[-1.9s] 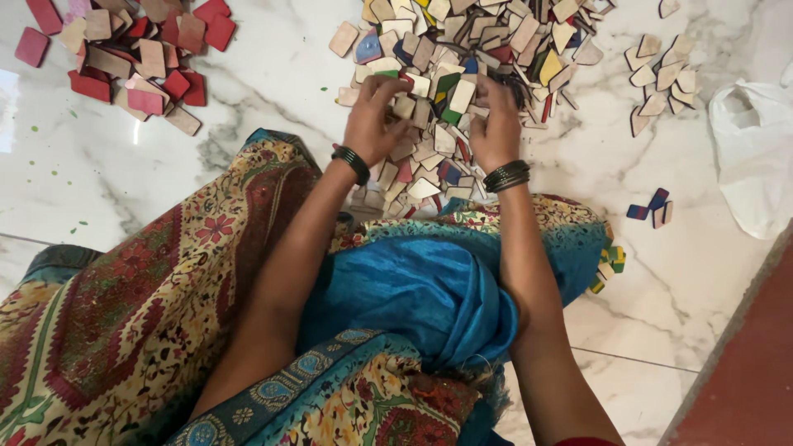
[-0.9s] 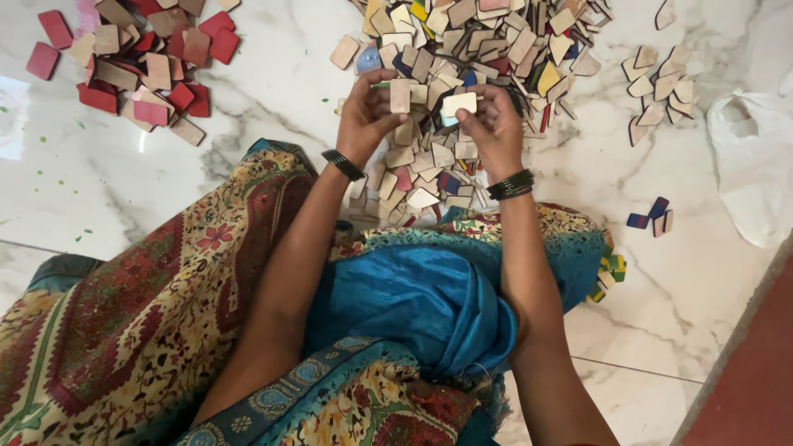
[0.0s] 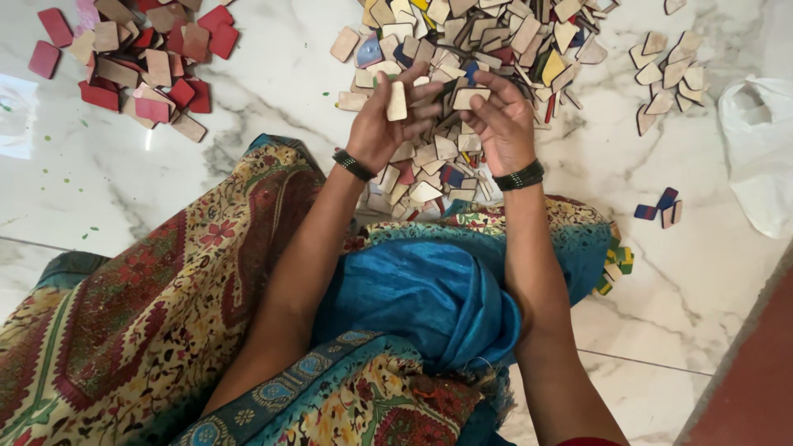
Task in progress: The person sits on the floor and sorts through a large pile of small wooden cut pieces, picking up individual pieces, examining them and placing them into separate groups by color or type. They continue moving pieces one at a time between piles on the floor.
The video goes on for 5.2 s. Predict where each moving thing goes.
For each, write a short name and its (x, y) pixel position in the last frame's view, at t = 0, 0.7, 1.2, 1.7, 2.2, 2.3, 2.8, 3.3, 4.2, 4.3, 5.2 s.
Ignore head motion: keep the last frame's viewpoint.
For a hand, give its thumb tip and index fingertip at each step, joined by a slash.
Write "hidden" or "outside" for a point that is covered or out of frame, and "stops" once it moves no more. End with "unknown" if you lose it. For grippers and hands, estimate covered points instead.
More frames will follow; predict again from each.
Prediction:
plain wooden rectangular tile: (396, 100) hidden hidden hidden hidden hidden hidden hidden (580, 176) stops
plain wooden rectangular tile: (470, 99) hidden hidden hidden hidden hidden hidden hidden (599, 158) stops
left hand: (379, 76)/(421, 69) (423, 154)/(419, 136) (418, 141)/(412, 123) (392, 109)/(408, 88) (444, 91)/(467, 64) (432, 85)/(451, 68) (422, 108)/(423, 92) (460, 171)/(464, 125) (386, 108)/(374, 75) (378, 102)/(362, 70) (406, 95)/(436, 101)
right hand: (478, 101)/(480, 78) (480, 118)/(478, 105) (465, 129)/(470, 114) (454, 102)/(450, 94) (489, 79)/(465, 97) (499, 77)/(482, 89) (615, 154)/(634, 128) (605, 154)/(602, 129) (492, 102)/(514, 77) (479, 111)/(500, 89) (499, 91)/(468, 97)

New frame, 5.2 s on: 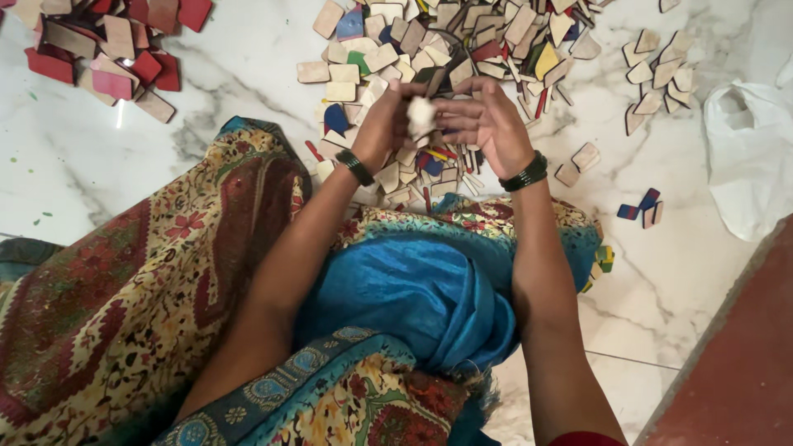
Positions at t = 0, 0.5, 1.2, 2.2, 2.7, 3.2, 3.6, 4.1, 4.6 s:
plain wooden rounded tile: hidden (430, 109) (426, 111) (465, 92) (453, 97) (484, 100) (593, 132) (596, 136) (587, 127)
pale wooden rounded tile: hidden (407, 88) (394, 89) (400, 83) (420, 116) (466, 90) (517, 115) (569, 142) (569, 142)
left hand: (394, 82)/(424, 89) (402, 100)/(420, 66) (410, 94)/(405, 65) (392, 67)/(402, 41) (386, 66)/(411, 64) (384, 68)/(436, 36) (389, 58)/(408, 59) (336, 52)/(335, 50) (369, 95)/(344, 57)
right hand: (491, 82)/(459, 88) (425, 132)/(441, 88) (448, 100)/(438, 79) (491, 93)/(482, 56) (438, 102)/(438, 76) (454, 105)/(468, 69) (578, 137)/(591, 112) (588, 144)/(598, 118) (471, 102)/(489, 63)

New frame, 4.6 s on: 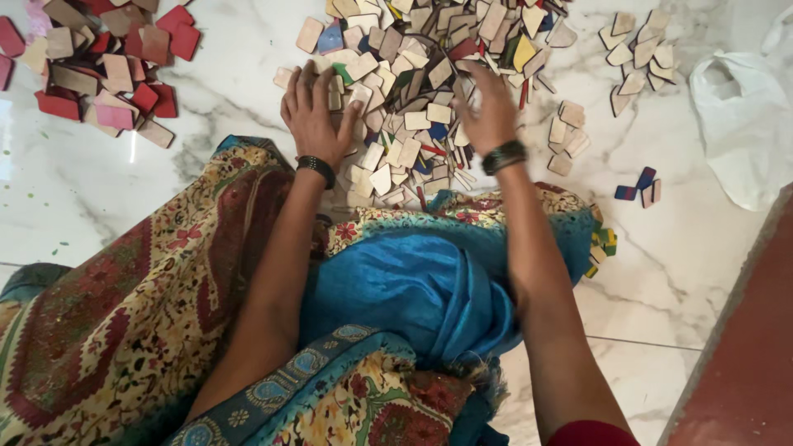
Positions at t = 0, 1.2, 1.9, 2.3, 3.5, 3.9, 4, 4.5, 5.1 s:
bunch of tiny wooden sticks: hidden (503, 96) (513, 112) (502, 107) (488, 109) (587, 76) (555, 85) (550, 116) hidden
left hand: (356, 104)/(329, 70) (365, 111)/(338, 67) (363, 110)/(335, 67) (365, 110)/(335, 66) (360, 110)/(331, 66) (360, 111)/(332, 69) (359, 112)/(332, 69) (355, 114)/(327, 70) (347, 120)/(319, 78)
right hand: (456, 100)/(469, 61) (504, 94)/(501, 86) (502, 108)/(509, 108) (493, 103)/(498, 101) (471, 108)/(474, 106) (604, 68)/(587, 64) (573, 57)/(555, 59) (534, 119)/(537, 117) (658, 159)/(658, 147)

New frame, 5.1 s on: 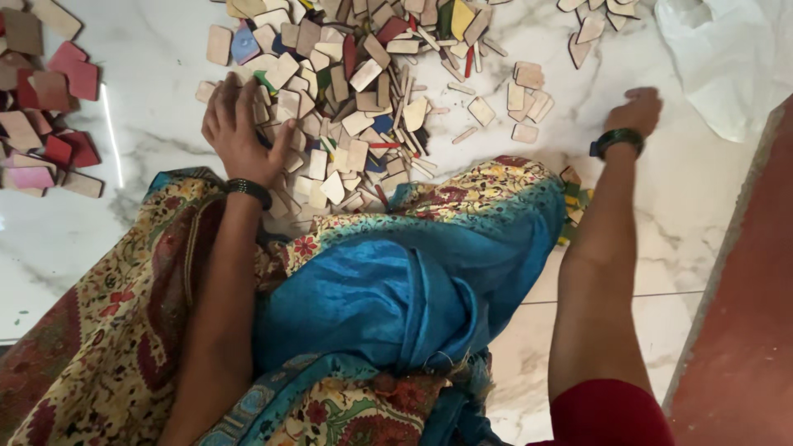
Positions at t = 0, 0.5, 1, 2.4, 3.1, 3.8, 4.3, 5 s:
left hand: (293, 121)/(253, 82) (289, 120)/(248, 80) (291, 115)/(251, 75) (301, 109)/(265, 77) stops
right hand: (634, 97)/(633, 84) (652, 121)/(668, 121) (637, 76)/(637, 60) (459, 37)/outside (458, 36)/(460, 32) (467, 32)/(469, 14) (448, 51)/(451, 32) (434, 58)/(439, 47)

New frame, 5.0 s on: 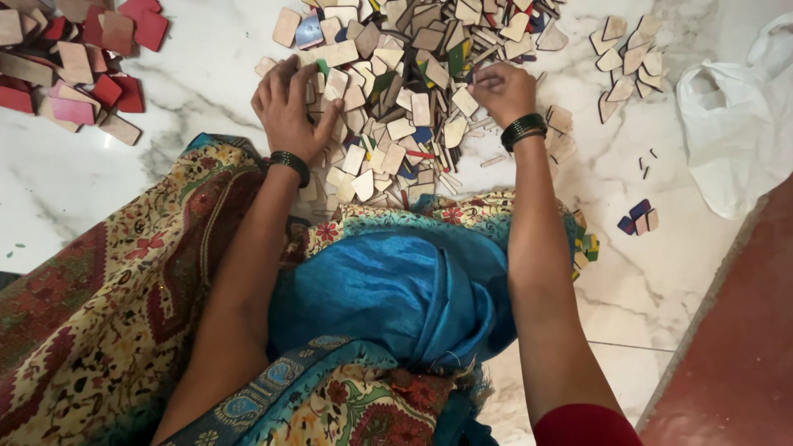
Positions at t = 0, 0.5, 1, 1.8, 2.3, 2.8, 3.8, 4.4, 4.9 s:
green and yellow wooden piece: hidden hidden hidden (436, 74) (436, 74) (436, 74) (447, 66) (464, 65) (465, 67)
left hand: (338, 101)/(312, 66) (338, 100)/(312, 66) (414, 135)/(417, 98) (407, 124)/(398, 95) stops
right hand: (470, 87)/(476, 78) (504, 67)/(500, 62) (485, 79)/(472, 62) (499, 72)/(482, 50) (490, 80)/(469, 78) (497, 68)/(484, 48) (479, 106)/(468, 85) (486, 109)/(475, 84) (484, 130)/(470, 114)

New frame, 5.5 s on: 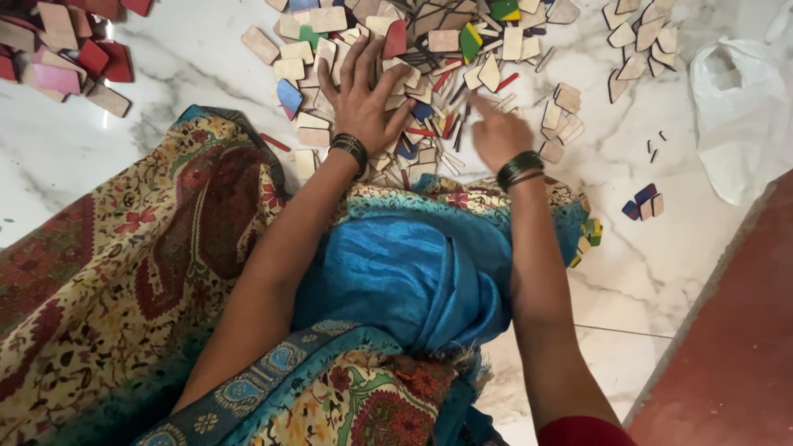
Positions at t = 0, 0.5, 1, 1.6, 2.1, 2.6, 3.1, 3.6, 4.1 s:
bunch of thin wooden sticks: hidden hidden (482, 83) (489, 92) (503, 75) (507, 80) (584, 124) (644, 159) (715, 168)
right hand: (479, 121)/(465, 105) (497, 95)/(487, 83) (476, 82)/(475, 77) (484, 87)/(488, 89) (506, 61)/(499, 64) (518, 65)/(511, 66) (496, 78)/(492, 83) (700, 156)/(659, 139) (784, 137)/(746, 126)

